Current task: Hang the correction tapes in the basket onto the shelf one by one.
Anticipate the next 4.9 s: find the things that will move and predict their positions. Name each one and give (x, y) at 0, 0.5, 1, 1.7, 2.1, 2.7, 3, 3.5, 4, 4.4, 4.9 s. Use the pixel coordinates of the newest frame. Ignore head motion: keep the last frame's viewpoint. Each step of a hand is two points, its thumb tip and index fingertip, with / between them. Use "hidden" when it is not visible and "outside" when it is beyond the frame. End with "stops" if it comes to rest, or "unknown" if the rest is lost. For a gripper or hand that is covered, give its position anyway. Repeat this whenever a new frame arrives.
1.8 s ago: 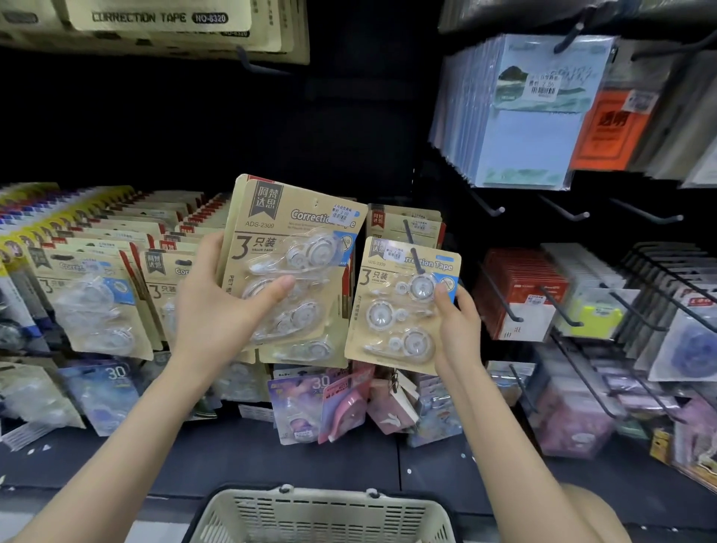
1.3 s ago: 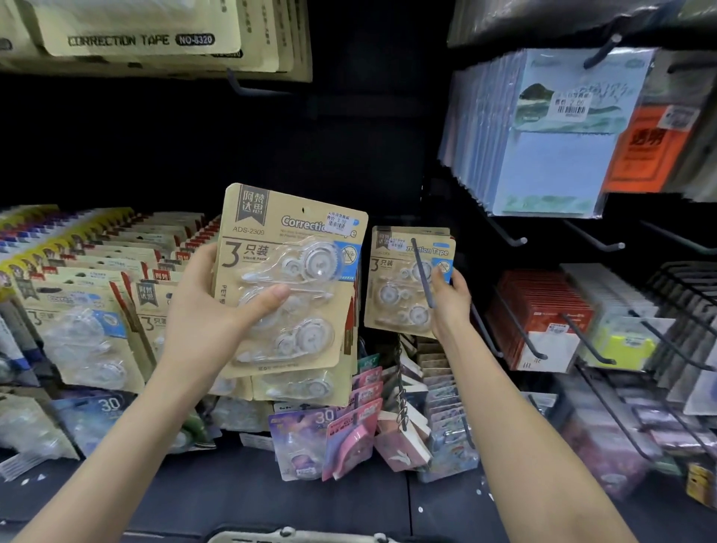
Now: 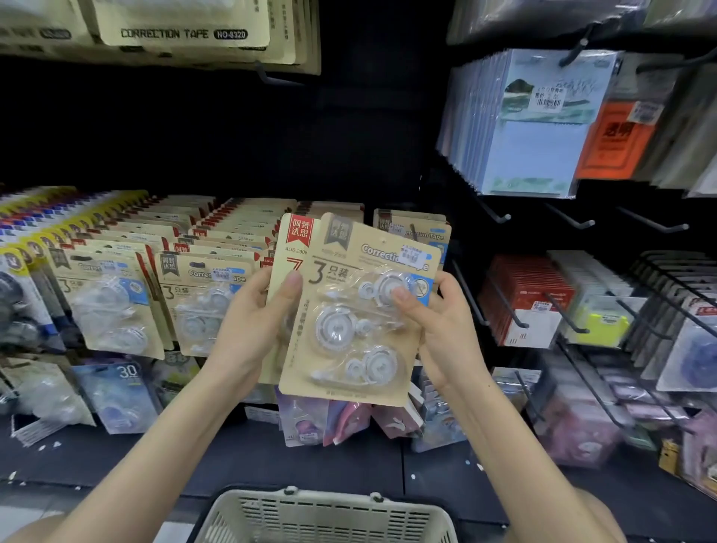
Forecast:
tan and blue correction tape pack: (358, 310) (425, 343) (423, 343) (410, 271) (406, 265) (412, 258) (412, 258) (412, 258) (412, 258) hidden hidden
yellow and red correction tape pack: (300, 293) (293, 274) (294, 275) (288, 265) (299, 264) (347, 314) (406, 344) (427, 334) (417, 325) (409, 269) (407, 256)
left hand: (302, 275)/(308, 267) (267, 249)/(263, 235) (270, 247)/(268, 235) (269, 235)/(267, 222) (281, 235)/(282, 223) (320, 295)/(322, 275) (319, 294)/(312, 286) (323, 294)/(313, 266) stops
right hand: (391, 293)/(406, 276) (441, 320)/(461, 295) (440, 315)/(460, 292) (431, 252)/(433, 245) (433, 256)/(447, 257) (392, 293)/(381, 289) (439, 308)/(442, 297) (458, 299)/(467, 290) (452, 294)/(455, 287) (431, 256)/(434, 245) (428, 248)/(437, 243)

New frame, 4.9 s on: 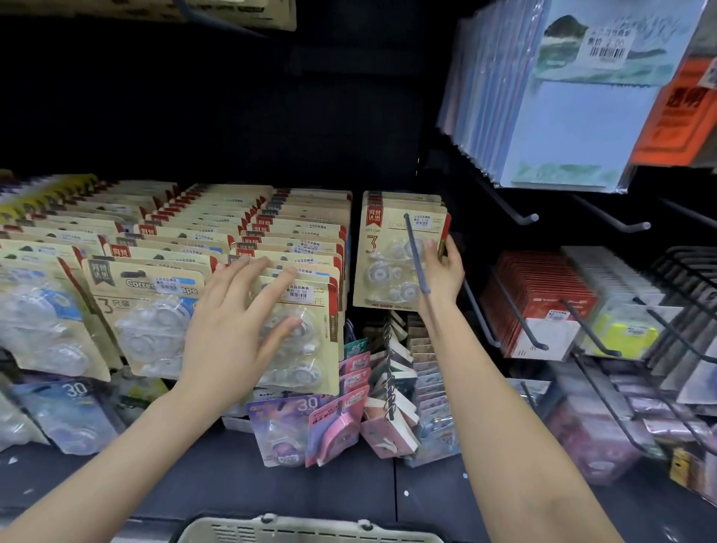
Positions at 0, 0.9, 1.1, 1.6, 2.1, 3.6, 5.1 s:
yellow and red correction tape pack: (401, 254) (382, 306) stops
tan and blue correction tape pack: hidden outside outside outside outside outside (420, 362)
tan and blue correction tape pack: hidden hidden hidden hidden hidden outside (238, 315)
left hand: (296, 306)/(285, 265) outside outside outside outside outside (245, 318)/(168, 253)
right hand: (426, 244)/(436, 237) outside outside outside outside outside (471, 336)/(451, 338)

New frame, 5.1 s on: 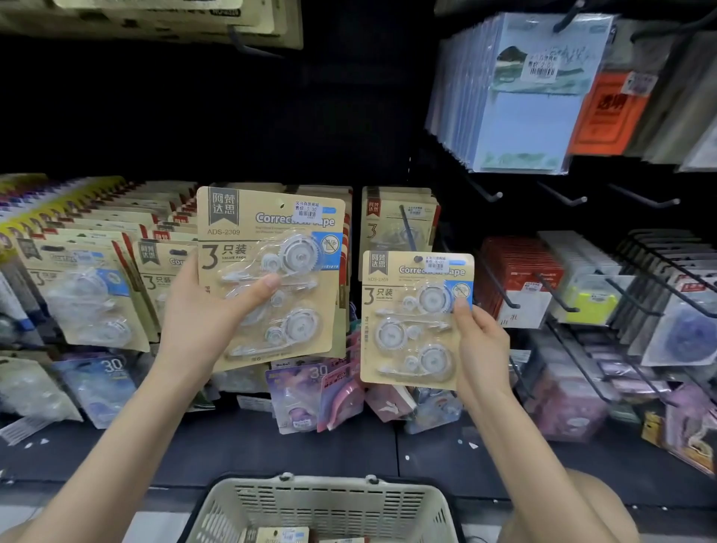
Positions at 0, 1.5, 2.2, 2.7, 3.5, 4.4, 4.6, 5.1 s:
tan and blue correction tape pack: (416, 319) (397, 237) (397, 237) (397, 237) (397, 237) hidden hidden hidden
tan and blue correction tape pack: (272, 277) (303, 291) (354, 301) (417, 327) (403, 304) (406, 241) stops
yellow and red correction tape pack: hidden hidden (276, 309) (265, 293) (267, 291) (285, 276) (317, 293) (409, 337)
left hand: (282, 274)/(214, 231) (312, 297)/(279, 256) (283, 305)/(270, 279) (253, 278)/(238, 251) (259, 275)/(246, 247) (284, 258)/(268, 230) (316, 280)/(306, 247) (315, 287)/(295, 255)
right hand: (457, 297)/(440, 300) (335, 285)/(353, 285) (384, 289)/(391, 288) (432, 305)/(449, 305) (427, 286)/(434, 285) (423, 270)/(436, 268) (407, 280)/(396, 290) (436, 298)/(443, 284)

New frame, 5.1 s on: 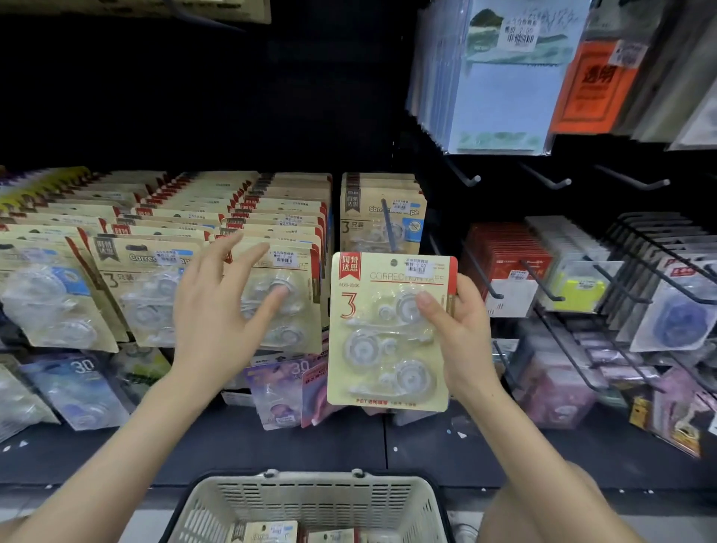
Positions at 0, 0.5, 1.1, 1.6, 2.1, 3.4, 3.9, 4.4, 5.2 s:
yellow and red correction tape pack: (391, 330) (389, 299) (382, 251) (387, 256) stops
tan and blue correction tape pack: hidden hidden hidden hidden hidden outside outside outside (308, 482)
left hand: (282, 282)/(263, 248) (295, 287)/(276, 241) (298, 283)/(278, 240) (294, 285)/(274, 240) (198, 509)/(181, 494) outside outside/(215, 535) outside/(202, 530) (223, 499)/(202, 477)
right hand: (414, 290)/(422, 276) (416, 263)/(427, 243) (412, 218)/(410, 224) (411, 264)/(427, 259) (339, 524)/(351, 535) outside outside outside (347, 426)/(343, 439)

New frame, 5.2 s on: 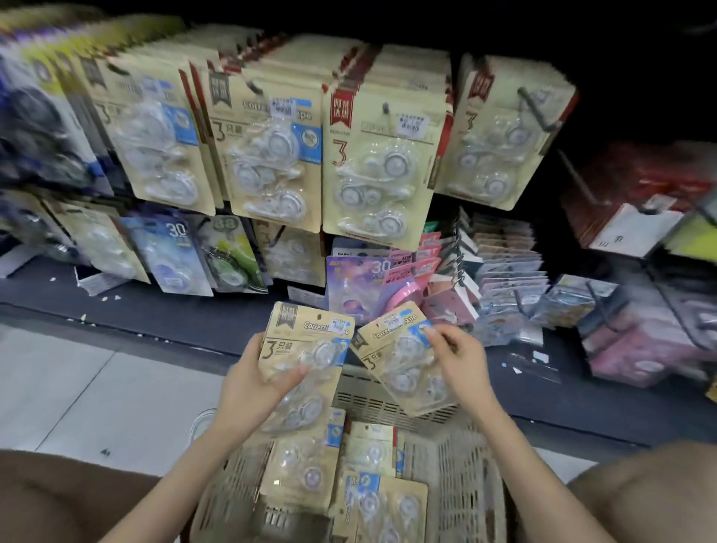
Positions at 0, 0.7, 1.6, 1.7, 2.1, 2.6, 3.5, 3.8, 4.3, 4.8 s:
tan and blue correction tape pack: (408, 358) (572, 192) (528, 126) (529, 124) (560, 95) (560, 95) (560, 95) (560, 95) hidden hidden
tan and blue correction tape pack: (300, 372) (344, 195) (379, 120) (380, 116) (398, 130) (421, 165) (547, 215) (524, 199) (500, 157) (538, 111)
tan and blue correction tape pack: hidden hidden hidden hidden hidden hidden (361, 174) (359, 171) (360, 184) (470, 230)
left hand: (306, 365)/(287, 342) (355, 191)/(313, 141) (387, 113)/(341, 40) (386, 114)/(342, 44) (411, 119)/(365, 58) (430, 161)/(397, 104) (387, 125)/(365, 66) (386, 120)/(363, 65) (389, 133)/(369, 81) (492, 173)/(441, 161)
right hand: (424, 329)/(420, 340) (609, 176)/(585, 184) (555, 129)/(541, 133) (553, 130)/(537, 132) (542, 178)/(516, 188) (442, 161)/(477, 153) (575, 188)/(609, 176) (564, 168)/(588, 164) (535, 151)/(554, 162) (547, 166)/(565, 143)

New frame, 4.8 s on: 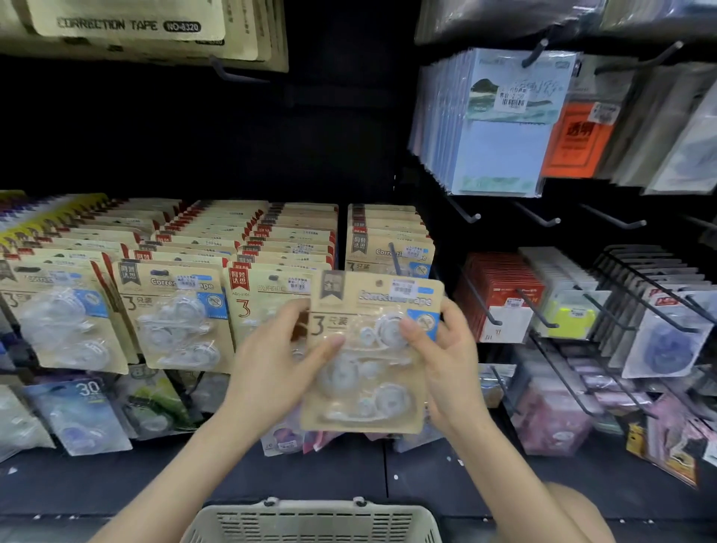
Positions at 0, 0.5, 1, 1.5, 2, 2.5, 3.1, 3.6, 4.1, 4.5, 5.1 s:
tan and blue correction tape pack: (370, 352) (400, 343) (403, 345) (387, 290) (396, 290) (396, 290) hidden hidden hidden hidden hidden
left hand: (350, 333)/(320, 315) (302, 316)/(293, 275) (300, 315)/(289, 269) (300, 319)/(290, 270) (250, 409)/(236, 385) outside outside outside outside outside outside
right hand: (394, 318)/(406, 296) (421, 307)/(433, 285) (423, 299)/(454, 268) (408, 271)/(442, 253) (394, 409)/(398, 401) outside outside outside outside outside outside

